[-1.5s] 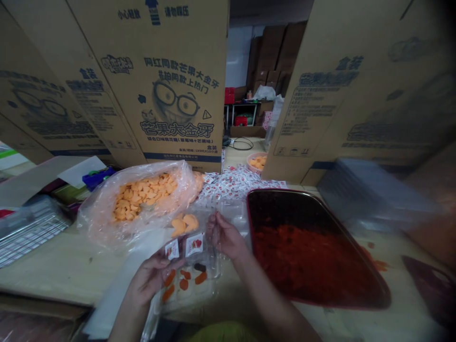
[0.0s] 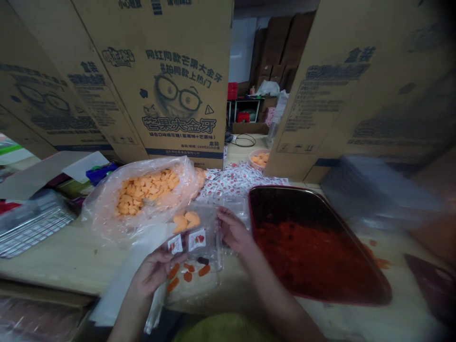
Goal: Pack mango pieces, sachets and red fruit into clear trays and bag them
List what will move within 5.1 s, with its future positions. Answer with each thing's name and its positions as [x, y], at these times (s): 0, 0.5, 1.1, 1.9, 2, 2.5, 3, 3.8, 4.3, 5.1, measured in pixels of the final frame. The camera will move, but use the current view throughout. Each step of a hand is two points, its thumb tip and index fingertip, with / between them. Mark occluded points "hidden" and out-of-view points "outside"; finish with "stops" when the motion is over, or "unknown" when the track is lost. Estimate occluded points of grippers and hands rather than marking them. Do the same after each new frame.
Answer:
clear tray filled with mango, sachets and red fruit: [191, 249] [190, 248] [188, 246] [189, 246] [188, 246] [188, 245] [189, 247] [191, 243] [197, 248] [212, 234]
clear plastic tray lid: hidden hidden hidden hidden hidden hidden [200, 232] [199, 237] [197, 247] [212, 233]
left hand: [174, 259]/[179, 237] [173, 255]/[177, 236] [170, 255]/[172, 240] [172, 255]/[175, 239] [172, 256]/[175, 240] [171, 255]/[176, 235] [171, 255]/[174, 237] [171, 241]/[178, 229] [185, 241]/[188, 229] [146, 235]/[142, 232]

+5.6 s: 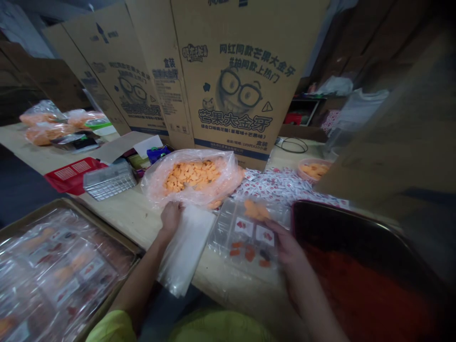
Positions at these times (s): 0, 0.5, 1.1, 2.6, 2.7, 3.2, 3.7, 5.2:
clear tray filled with mango, sachets and red fruit: [254, 235] [254, 215] [254, 194] [231, 200] [230, 202] [215, 219] [195, 250] outside
clear plastic tray lid: [254, 234] [254, 215] [254, 194] [231, 200] [230, 202] [215, 219] [195, 250] outside
clear plastic packaging bag: [187, 247] [183, 249] [181, 281] [232, 270] [227, 265] [205, 255] [181, 264] outside
left hand: [182, 207]/[181, 206] [182, 210]/[182, 213] [192, 219]/[188, 221] [206, 217]/[206, 217] [206, 214]/[208, 215] [203, 202]/[204, 207] [200, 198]/[202, 198] outside

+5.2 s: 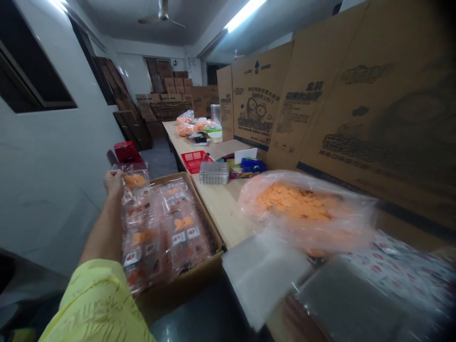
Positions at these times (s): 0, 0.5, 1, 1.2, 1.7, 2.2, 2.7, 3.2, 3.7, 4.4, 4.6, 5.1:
clear tray filled with mango, sachets and red fruit: [136, 192] [147, 198] [158, 203] hidden hidden hidden hidden hidden hidden hidden hidden hidden
clear plastic tray lid: [136, 192] [147, 198] [158, 203] hidden hidden hidden hidden hidden hidden hidden hidden hidden
clear plastic packaging bag: [135, 192] [147, 198] [158, 205] hidden hidden hidden hidden hidden hidden hidden hidden hidden
empty clear plastic tray lid: hidden hidden [341, 302] [341, 302] [323, 331] [364, 317] stops

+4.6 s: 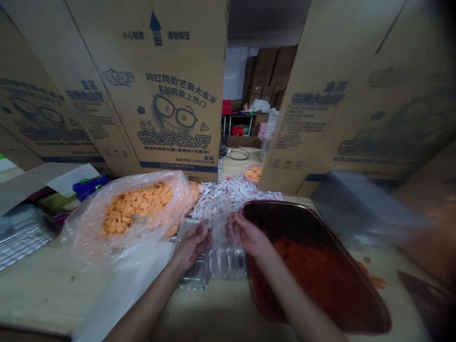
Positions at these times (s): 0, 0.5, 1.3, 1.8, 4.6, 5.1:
clear compartment tray: [221, 228] [221, 228] [220, 244] [221, 243] [225, 236] [224, 237]
left hand: [209, 231]/[207, 223] [209, 232]/[207, 224] [206, 237]/[201, 222] [201, 239]/[196, 220] [116, 203]/[114, 210] [102, 220]/[104, 218]
right hand: [232, 214]/[232, 215] [232, 217]/[232, 217] [233, 224]/[240, 208] [236, 225]/[242, 210] [227, 231]/[227, 225] [227, 231]/[228, 227]

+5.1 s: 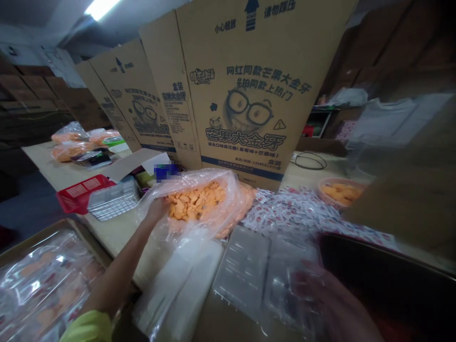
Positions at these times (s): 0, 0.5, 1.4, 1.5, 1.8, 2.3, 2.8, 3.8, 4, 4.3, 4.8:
clear compartment tray: [296, 276] [294, 278] [311, 297] [324, 313] [339, 323] outside outside outside outside outside outside
orange mango piece: hidden hidden [313, 253] [338, 286] [353, 305] [352, 302] [371, 330] outside outside [352, 329] [335, 315]
orange mango piece: hidden hidden [340, 268] [361, 289] [375, 294] [375, 295] outside outside outside outside [381, 329]
left hand: [171, 203]/[172, 201] [180, 204]/[181, 202] [305, 255]/[303, 250] [326, 291]/[334, 291] [339, 299]/[314, 257] [385, 336]/[346, 288] outside/[372, 314] outside/[374, 341] outside outside/[344, 317] [351, 323]/[326, 300]
right hand: [309, 276]/[302, 263] [310, 278]/[303, 265] [343, 300]/[337, 280] [374, 320]/[363, 294] outside/[385, 313] outside/[441, 324] outside/[398, 330] outside outside outside [395, 324]/[395, 305]

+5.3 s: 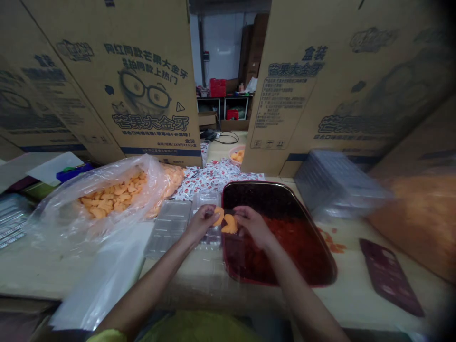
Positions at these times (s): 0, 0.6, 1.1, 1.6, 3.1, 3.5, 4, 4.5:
clear compartment tray: [225, 245] [223, 242] [200, 225] [172, 212] [200, 208] [213, 213] [215, 216] [221, 220]
orange mango piece: [218, 216] [219, 219] [196, 209] [172, 195] [191, 192] [202, 196] [204, 198] [210, 203]
orange mango piece: [229, 224] [231, 222] [208, 208] [181, 192] [200, 190] [212, 194] [214, 195] [221, 201]
white sachet with red print: hidden hidden hidden hidden [194, 206] [205, 211] [207, 213] [212, 216]
white sachet with red print: hidden hidden hidden hidden [208, 201] [220, 207] [222, 209] [229, 213]
left hand: [220, 213]/[216, 214] [219, 217]/[209, 200] [193, 225]/[198, 215] [172, 216]/[174, 202] [188, 214]/[190, 196] [200, 218]/[199, 202] [202, 221]/[201, 203] [206, 225]/[209, 206]
right hand: [236, 216]/[235, 210] [235, 214]/[235, 209] [219, 186]/[217, 185] [204, 181]/[200, 184] [210, 199]/[210, 200] [243, 207]/[241, 208] [244, 205]/[242, 207] [260, 226]/[257, 228]

